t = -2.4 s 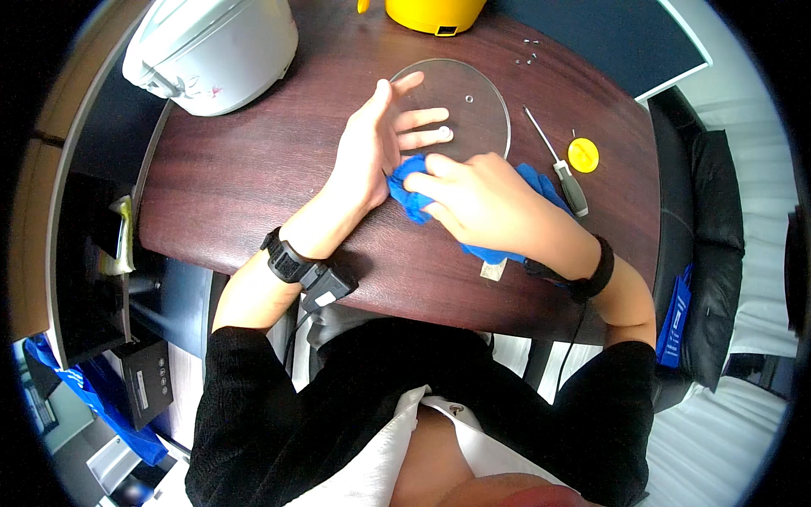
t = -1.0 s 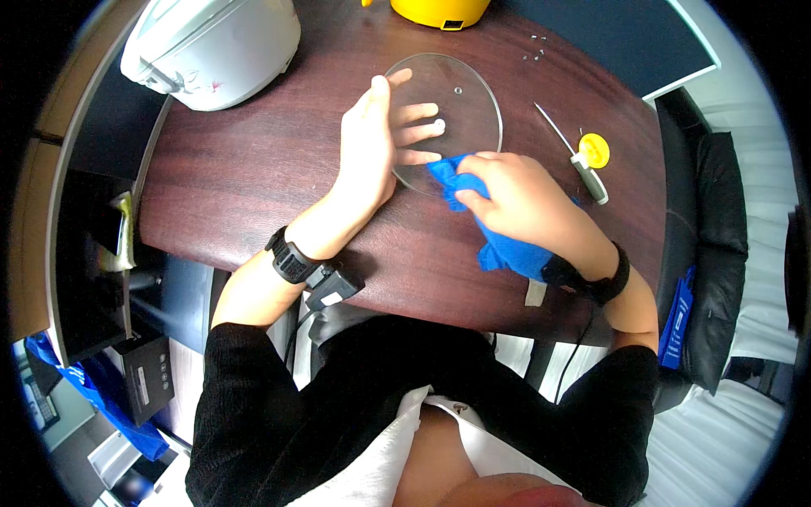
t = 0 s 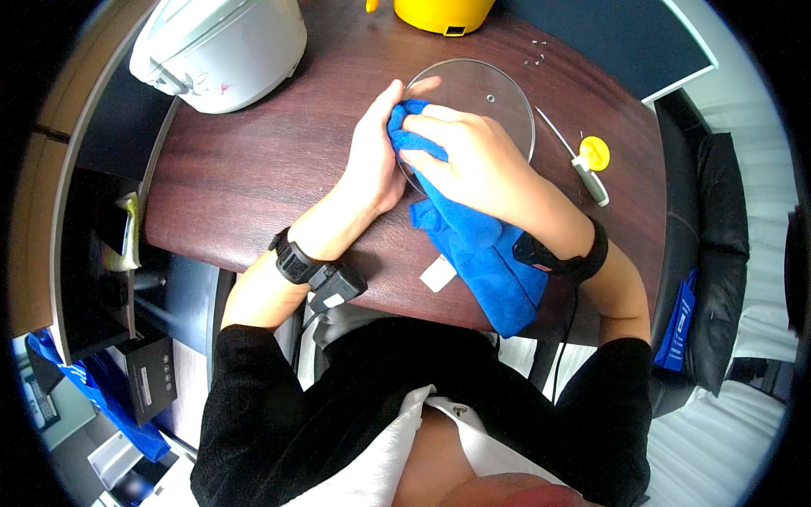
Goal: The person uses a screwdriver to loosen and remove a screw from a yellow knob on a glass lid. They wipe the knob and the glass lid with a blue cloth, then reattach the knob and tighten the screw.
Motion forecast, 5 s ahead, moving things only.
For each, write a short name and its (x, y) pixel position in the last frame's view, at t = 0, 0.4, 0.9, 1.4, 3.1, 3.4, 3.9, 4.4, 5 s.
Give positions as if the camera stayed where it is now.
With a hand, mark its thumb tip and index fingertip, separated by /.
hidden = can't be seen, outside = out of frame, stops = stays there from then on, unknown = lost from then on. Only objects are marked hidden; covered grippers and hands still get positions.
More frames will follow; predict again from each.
round glass lid: (464, 129) (460, 126) (458, 130) (450, 132) (487, 126) (492, 130) (491, 102) (448, 88) (461, 99)
blue cloth: (471, 238) (483, 254) (548, 225) (543, 237) (548, 222) (550, 223) (535, 209) (536, 206) (516, 191)
left hand: (392, 82)/(439, 84) (404, 84)/(430, 84) (414, 87)/(436, 90) (428, 114)/(427, 87) (467, 216)/(484, 124) (468, 214)/(491, 130) (465, 142)/(489, 114) (369, 70)/(458, 81) (444, 143)/(467, 102)
right hand: (408, 154)/(413, 136) (431, 198)/(427, 179) (518, 134)/(520, 120) (512, 183)/(508, 163) (549, 131)/(533, 140) (554, 134)/(541, 146) (528, 112)/(530, 99) (434, 152)/(438, 132) (476, 83)/(486, 65)

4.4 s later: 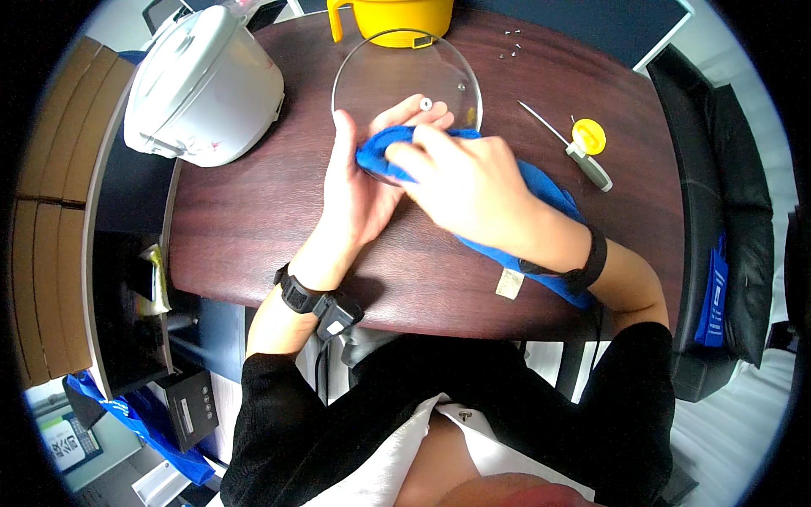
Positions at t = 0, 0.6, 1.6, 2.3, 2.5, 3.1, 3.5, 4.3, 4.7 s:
round glass lid: (408, 108) (421, 116) (434, 138) (438, 139) (430, 137) (405, 113) (410, 108) (405, 111) (398, 110)
blue cloth: (520, 209) (500, 196) (481, 198) (504, 183) (517, 183) (528, 183) (512, 185) (501, 183) (450, 208)
left hand: (327, 111)/(418, 97) (413, 164)/(430, 117) (422, 184)/(435, 149) (434, 183)/(452, 131) (425, 172)/(449, 124) (357, 109)/(410, 94) (368, 122)/(417, 98) (347, 109)/(415, 95) (293, 122)/(389, 93)
right hand: (407, 175)/(404, 155) (435, 95)/(441, 74) (389, 140)/(393, 115) (420, 80)/(422, 57) (465, 84)/(467, 67) (413, 187)/(411, 158) (470, 102)/(478, 82) (461, 123)/(467, 101) (352, 146)/(362, 116)

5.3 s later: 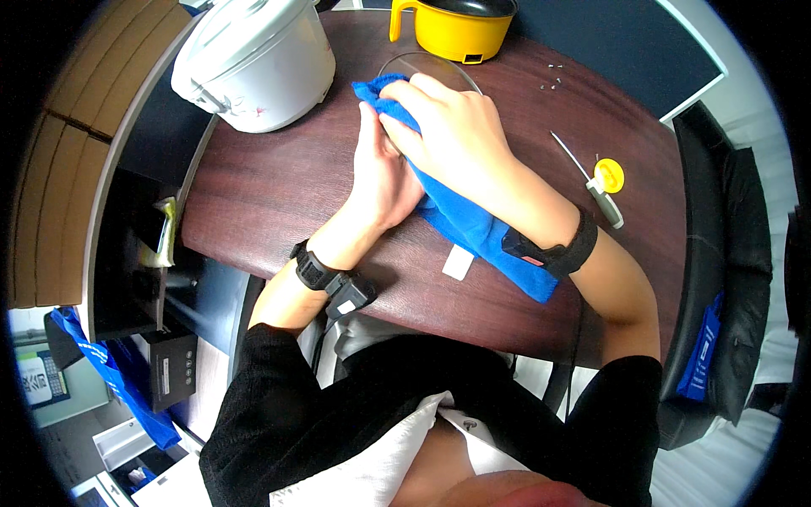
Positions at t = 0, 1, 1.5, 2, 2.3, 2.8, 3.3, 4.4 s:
round glass lid: (431, 119) (454, 118) (454, 124) (476, 133) (470, 133) (467, 137) (463, 138) (449, 130)
blue cloth: (463, 215) (513, 195) (521, 194) (556, 198) (632, 211) (698, 296) (650, 271) (652, 260)
yellow lid knob: (610, 175) (610, 175) (610, 175) (610, 175) (610, 175) (610, 175) (610, 175) (508, 128)
left hand: (360, 99)/(434, 93) (438, 174)/(473, 111) (433, 179)/(472, 116) (439, 183)/(489, 127) (432, 172)/(480, 121) (427, 165)/(472, 122) (428, 164)/(464, 120) (423, 157)/(452, 113)
right hand: (387, 122)/(391, 98) (455, 84)/(464, 69) (482, 79)/(496, 68) (536, 75)/(548, 70) (688, 140)/(689, 129) (756, 229)/(759, 224) (629, 214)/(640, 203) (514, 120)/(524, 134)

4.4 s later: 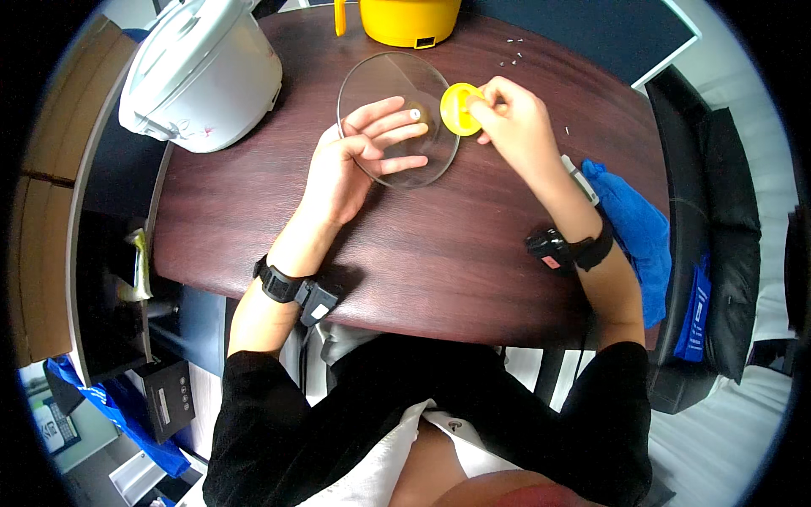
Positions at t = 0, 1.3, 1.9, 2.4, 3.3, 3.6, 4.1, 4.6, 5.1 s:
round glass lid: (399, 120) (418, 107) (419, 104) (406, 119) (406, 117) (405, 119) (405, 121) (401, 121) (397, 118)
yellow lid knob: (463, 109) (419, 103) (425, 101) (406, 116) (406, 115) (405, 116) (406, 116) (401, 116) (396, 115)
left hand: (374, 153)/(401, 102) (372, 143)/(427, 119) (321, 98)/(372, 83) (339, 113)/(405, 95) (340, 126)/(399, 94) (340, 132)/(397, 95) (345, 135)/(401, 97) (341, 128)/(394, 100) (341, 126)/(392, 99)
right hand: (469, 100)/(481, 113) (482, 102)/(435, 91) (486, 108)/(443, 90) (470, 122)/(429, 102) (473, 121)/(428, 103) (470, 122)/(426, 102) (470, 124)/(424, 105) (464, 114)/(427, 104) (560, 116)/(576, 132)

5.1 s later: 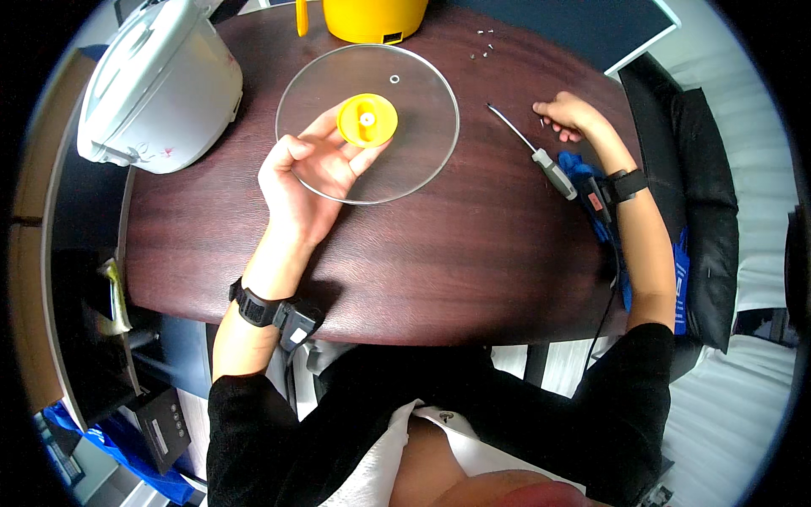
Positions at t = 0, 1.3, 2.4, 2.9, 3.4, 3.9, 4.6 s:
round glass lid: (367, 123) hidden (374, 130) (380, 138) (394, 149) (403, 156) (384, 136)
yellow lid knob: (366, 120) hidden (375, 128) (379, 138) (389, 148) (396, 154) (385, 135)
small metal screw: (542, 123) (543, 138) (371, 129) (370, 141) (385, 152) (395, 160) (444, 121)
right hand: (535, 107)/(551, 122) (542, 137)/(559, 144) (398, 124)/(401, 125) (392, 136)/(398, 135) (401, 153)/(407, 150) (416, 159)/(420, 155) (464, 121)/(450, 127)

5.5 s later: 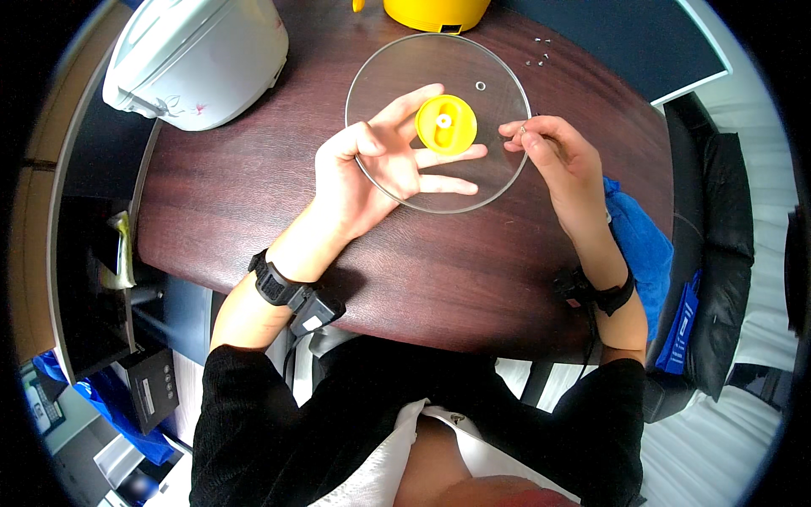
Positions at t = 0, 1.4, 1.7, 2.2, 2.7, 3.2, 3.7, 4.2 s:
small metal screw: (522, 129) (516, 135) (516, 135) (458, 126) (441, 124) (437, 124) (445, 131) (445, 135)
left hand: (381, 141)/(445, 86) (382, 145)/(443, 93) (382, 143)/(443, 93) (382, 143)/(434, 90) (391, 146)/(433, 94) (400, 155)/(432, 93) (419, 167)/(438, 99) (423, 168)/(442, 104)
right hand: (523, 136)/(513, 130) (518, 138)/(508, 131) (516, 139)/(507, 132) (465, 132)/(473, 128) (447, 125)/(458, 123) (447, 125)/(458, 123) (450, 127)/(456, 132) (447, 137)/(460, 142)

